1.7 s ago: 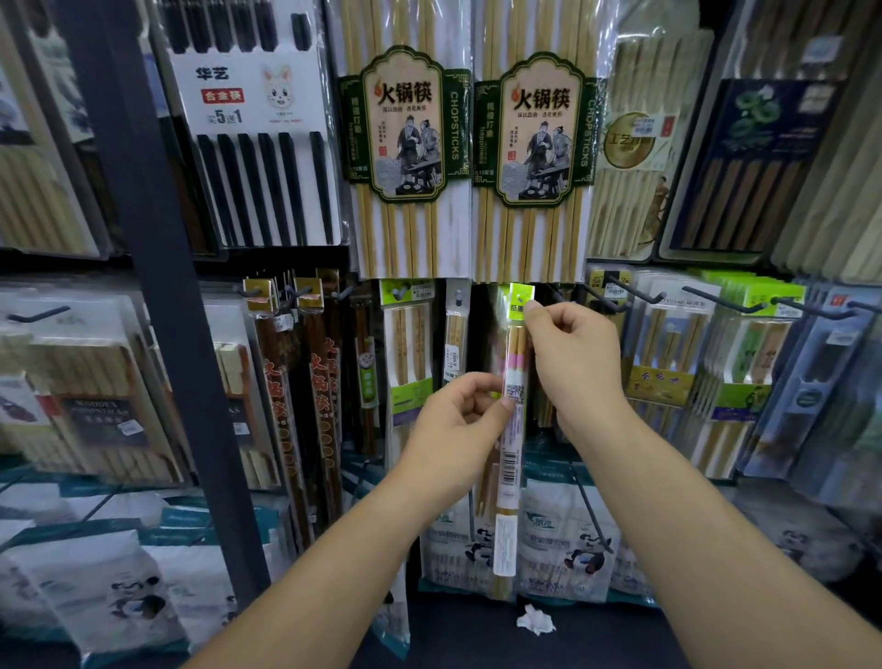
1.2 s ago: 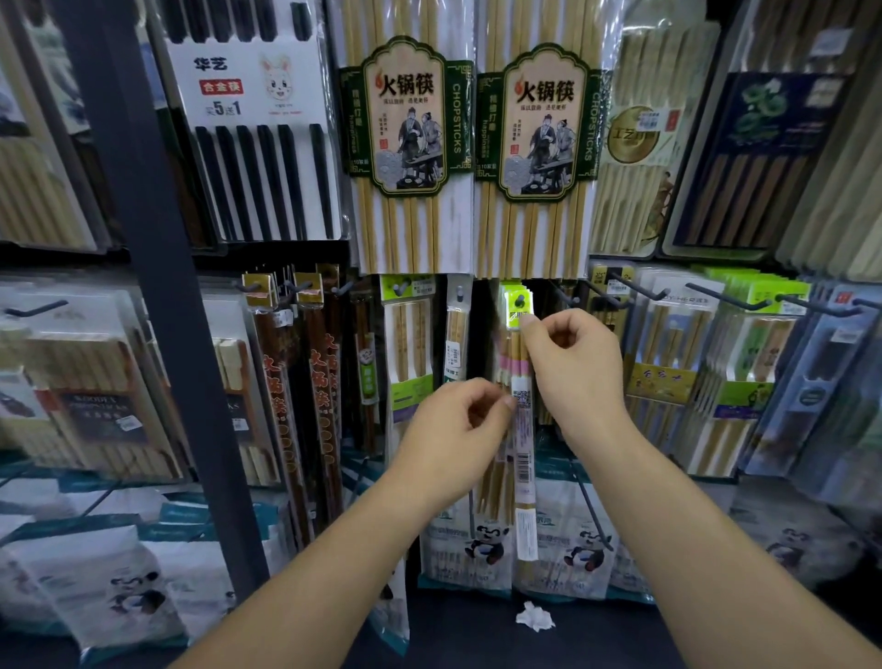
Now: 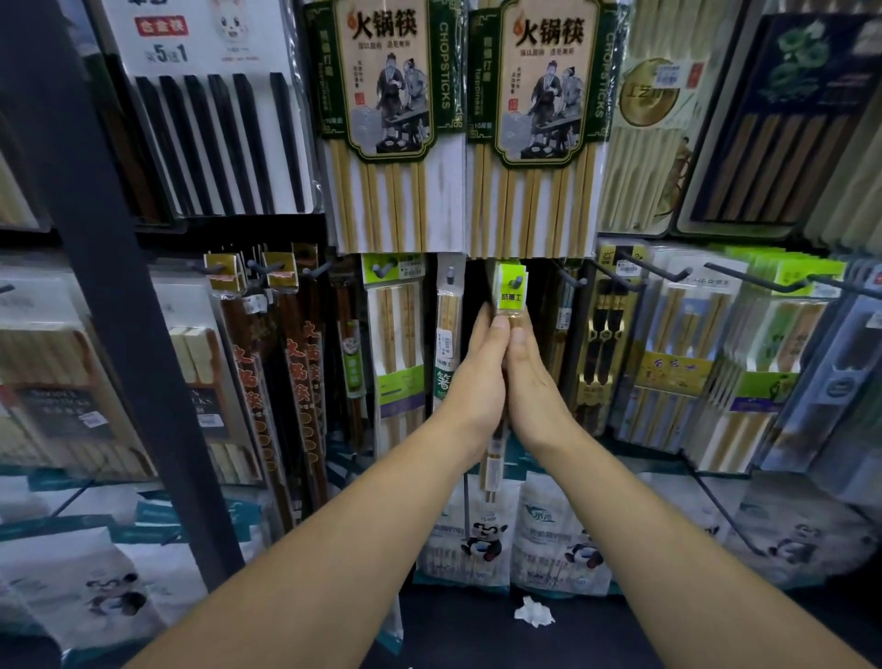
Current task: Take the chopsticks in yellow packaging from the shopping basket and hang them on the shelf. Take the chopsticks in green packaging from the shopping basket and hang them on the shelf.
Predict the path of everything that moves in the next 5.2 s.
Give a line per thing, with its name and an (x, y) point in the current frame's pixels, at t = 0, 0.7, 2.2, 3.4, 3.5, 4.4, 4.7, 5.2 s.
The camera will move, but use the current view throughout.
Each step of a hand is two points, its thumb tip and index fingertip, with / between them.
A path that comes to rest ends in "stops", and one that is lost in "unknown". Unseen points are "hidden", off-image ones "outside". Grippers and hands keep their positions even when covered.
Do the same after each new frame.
left hand: (499, 318)/(491, 302) (402, 553)/(412, 538) outside outside outside outside outside outside
right hand: (513, 321)/(512, 295) (501, 564)/(492, 571) outside outside outside outside outside outside

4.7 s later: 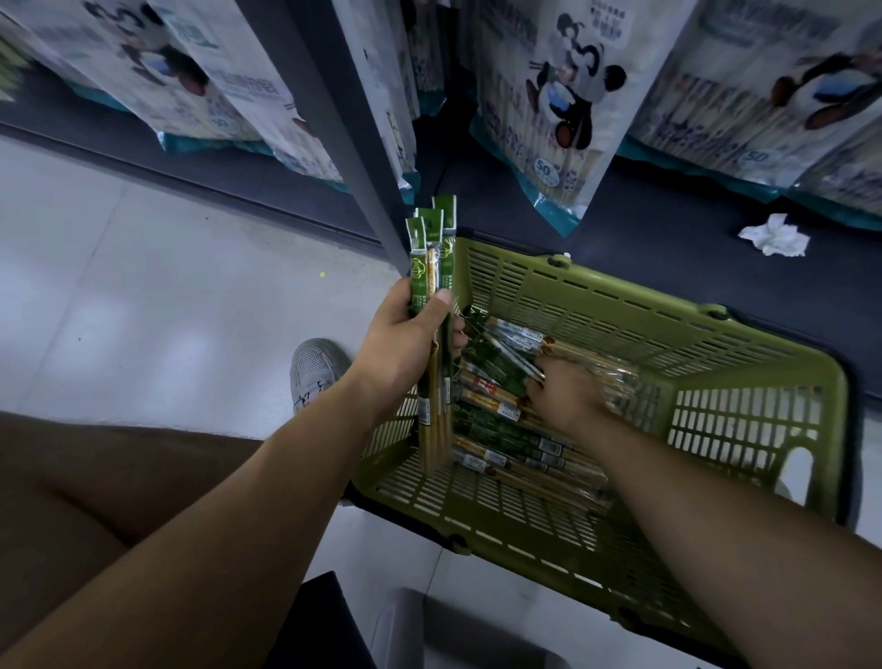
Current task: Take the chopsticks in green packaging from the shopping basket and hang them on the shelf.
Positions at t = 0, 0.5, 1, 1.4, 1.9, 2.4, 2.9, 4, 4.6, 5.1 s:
bunch of green chopstick packs: (434, 331) (477, 336) (462, 352) (432, 337) (437, 333) (438, 340) (550, 359) hidden hidden hidden
left hand: (441, 290)/(444, 293) (460, 298)/(474, 298) (479, 303)/(467, 299) (460, 303)/(446, 293) (459, 303)/(446, 295) (460, 303)/(453, 297) (563, 298)/(562, 280) unknown
right hand: (527, 374)/(535, 370) (481, 328)/(480, 333) (476, 351)/(463, 321) (510, 412)/(527, 377) (509, 410)/(522, 389) (537, 374)/(536, 360) (558, 339)/(539, 308) unknown

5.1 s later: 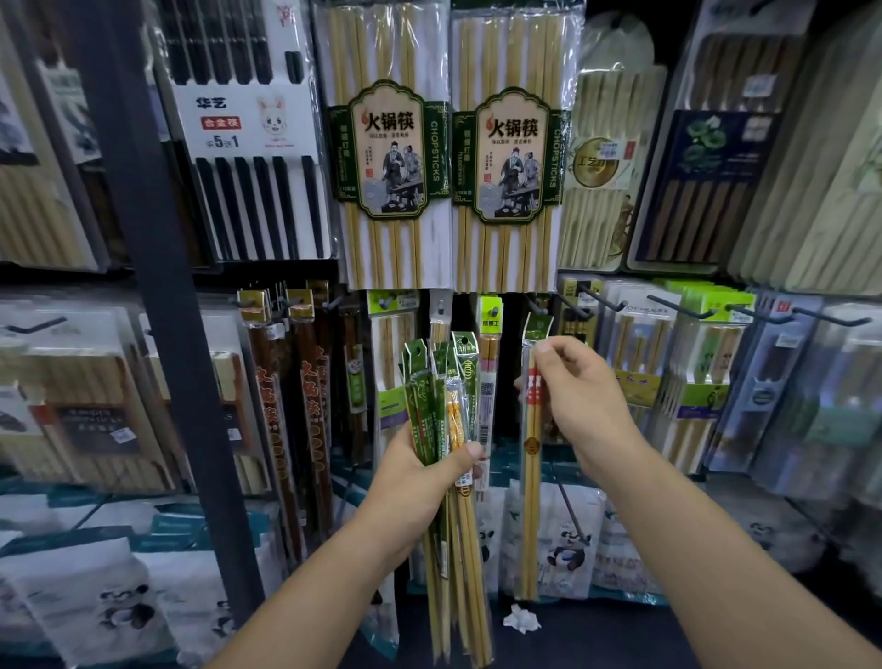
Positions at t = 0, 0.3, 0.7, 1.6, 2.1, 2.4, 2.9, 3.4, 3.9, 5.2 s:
bunch of green chopstick packs: (449, 486) (450, 478) (454, 472) (462, 481) (453, 479) (454, 477) (460, 476) (465, 474) (461, 474) (456, 480)
green chopstick pack with red label: (532, 452) (541, 428) (542, 417) (523, 400) (523, 400) (523, 400) (523, 400) hidden hidden hidden
green chopstick pack: hidden hidden hidden (500, 447) (558, 436) (535, 427) (541, 419) (524, 399) (534, 406) hidden
green chopstick pack with blue label: hidden hidden hidden hidden hidden hidden hidden hidden (496, 502) (540, 401)
left hand: (482, 439)/(448, 411) (483, 431)/(454, 403) (488, 424)/(444, 392) (492, 436)/(469, 411) (486, 430)/(457, 401) (483, 425)/(439, 388) (488, 427)/(455, 393) (492, 436)/(474, 420) (490, 428)/(480, 412) (481, 436)/(472, 428)
right hand: (538, 338)/(522, 349) (553, 316)/(532, 335) (548, 319)/(540, 355) (522, 339)/(511, 355) (563, 308)/(547, 327) (557, 316)/(543, 338) (554, 314)/(539, 334) (542, 332)/(539, 355) (498, 374)/(495, 394) (558, 315)/(551, 307)

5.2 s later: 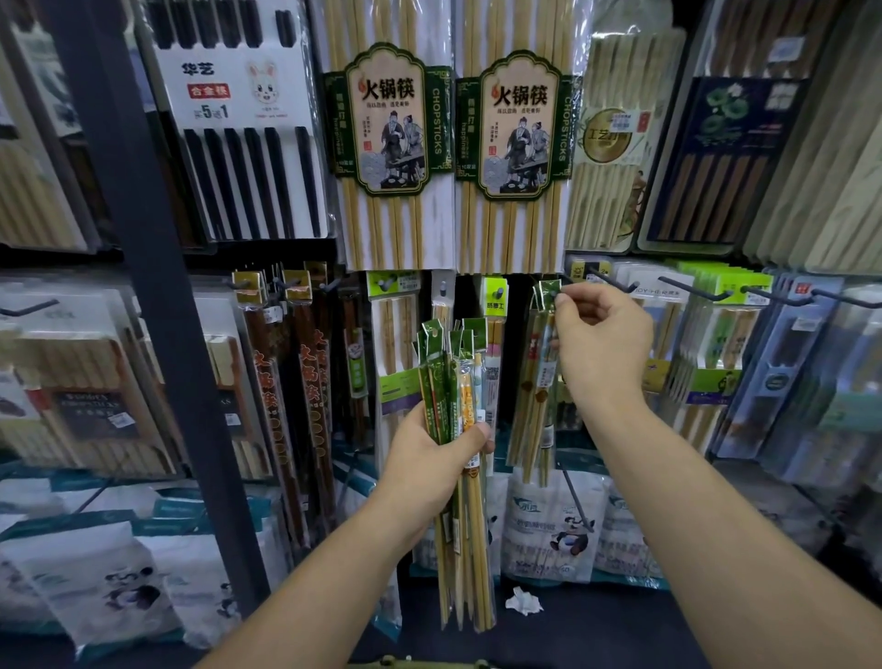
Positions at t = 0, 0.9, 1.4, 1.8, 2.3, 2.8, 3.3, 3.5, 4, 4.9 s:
green chopstick pack with blue label: hidden (503, 452) (542, 398) (540, 389) (534, 391) hidden hidden hidden hidden hidden
green chopstick pack: hidden hidden hidden hidden hidden (546, 452) (553, 413) (539, 396) (537, 392) hidden
green chopstick pack with orange label: hidden hidden hidden hidden hidden (478, 473) (482, 471) (482, 470) (493, 470) (541, 407)
left hand: (485, 422)/(475, 413) (501, 425)/(492, 405) (493, 422)/(483, 409) (496, 415)/(484, 399) (502, 420)/(500, 397) (484, 414)/(478, 412) (488, 418)/(480, 415) (490, 417)/(481, 409) (508, 426)/(490, 398) (502, 418)/(485, 402)
right hand: (566, 297)/(559, 288) (515, 342)/(507, 357) (563, 296)/(552, 321) (558, 301)/(551, 329) (494, 361)/(491, 370) (546, 325)/(539, 326) (563, 297)/(557, 331) (559, 301)/(557, 336) (501, 348)/(493, 369) (563, 296)/(555, 334)

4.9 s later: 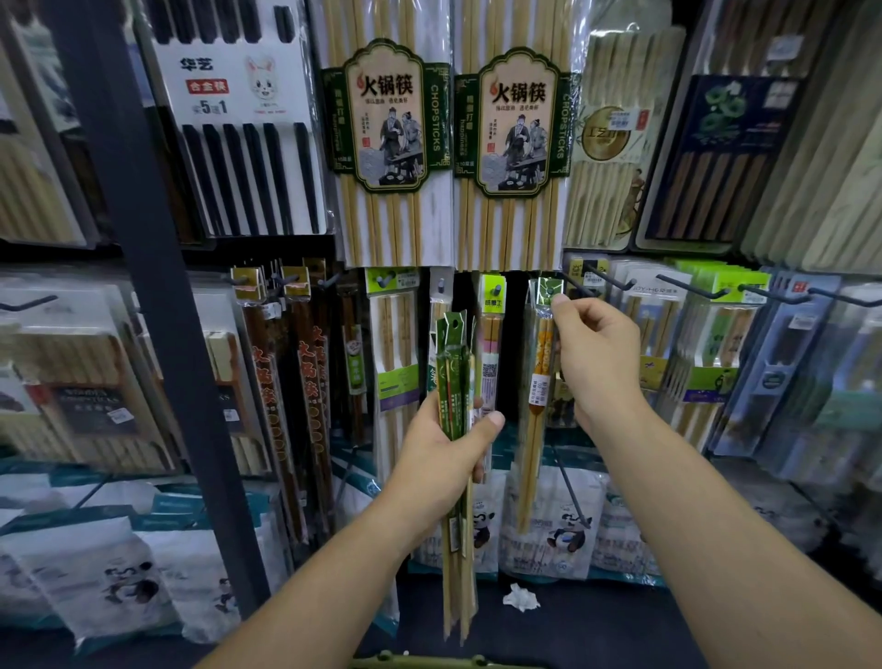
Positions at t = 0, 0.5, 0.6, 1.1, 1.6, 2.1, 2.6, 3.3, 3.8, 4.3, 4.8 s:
green chopstick pack with orange label: (537, 403) (528, 389) (527, 384) (527, 384) hidden hidden hidden hidden hidden hidden hidden
green chopstick pack with blue label: hidden hidden (466, 470) (479, 466) (550, 422) (548, 409) (528, 381) hidden hidden hidden hidden
green chopstick pack with blue label: hidden hidden hidden hidden hidden hidden (482, 467) (544, 413) (544, 407) (526, 378) hidden
green chopstick pack: hidden hidden hidden hidden hidden hidden hidden hidden (474, 481) (479, 478) (511, 432)
left hand: (499, 415)/(482, 399) (476, 388)/(477, 403) (481, 389)/(478, 405) (481, 386)/(469, 372) (479, 391)/(477, 398) (481, 395)/(475, 393) (480, 405)/(476, 408) (479, 406)/(481, 408) (485, 407)/(482, 412) (497, 409)/(487, 405) (469, 397)/(483, 422)
right hand: (560, 293)/(553, 331) (554, 306)/(554, 336) (545, 317)/(543, 339) (497, 343)/(494, 361) (562, 304)/(553, 339) (562, 292)/(561, 330) (549, 318)/(547, 351) (561, 298)/(550, 330) (561, 293)/(553, 329) (531, 329)/(523, 349) (538, 321)/(526, 342)

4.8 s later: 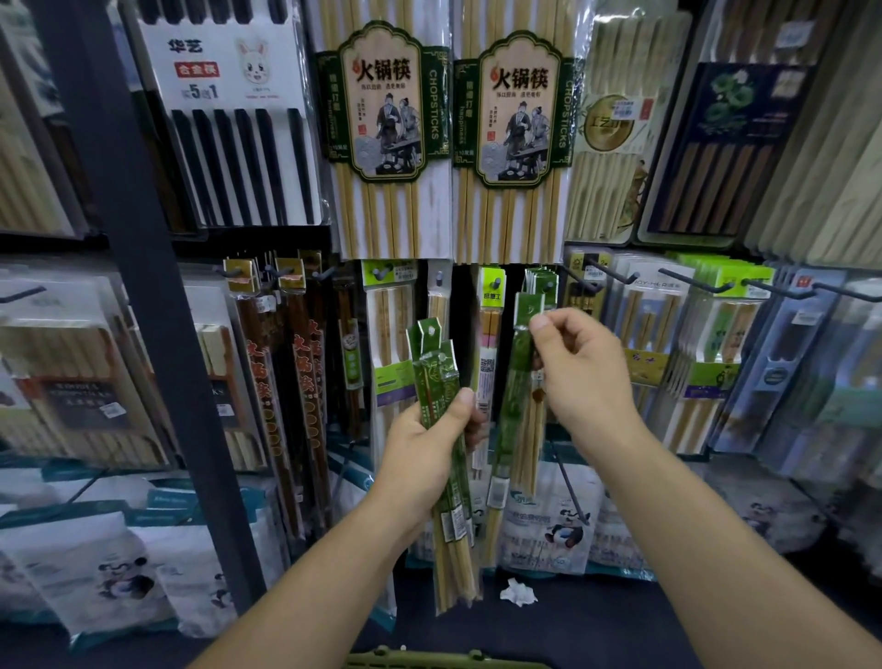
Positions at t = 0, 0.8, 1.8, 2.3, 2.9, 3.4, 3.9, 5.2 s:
bunch of green chopstick packs: (444, 466) (448, 477) (462, 468) (454, 464) (461, 472) (468, 461) (458, 466) (479, 461)
green chopstick pack: (510, 428) (540, 408) (525, 378) hidden hidden hidden hidden hidden
green chopstick pack: hidden hidden (478, 475) (531, 409) (540, 393) (537, 385) hidden hidden
green chopstick pack: hidden hidden hidden hidden (467, 476) (489, 473) (562, 429) (536, 390)
left hand: (467, 392)/(481, 418) (468, 417)/(465, 424) (478, 396)/(484, 382) (470, 392)/(478, 393) (478, 397)/(490, 391) (516, 410)/(511, 396) (493, 380)/(487, 406) (492, 392)/(517, 389)
right hand: (538, 315)/(525, 337) (563, 288)/(554, 321) (510, 342)/(505, 363) (565, 293)/(549, 319) (557, 290)/(554, 326) (504, 346)/(520, 381) (555, 292)/(540, 317) (524, 327)/(513, 346)

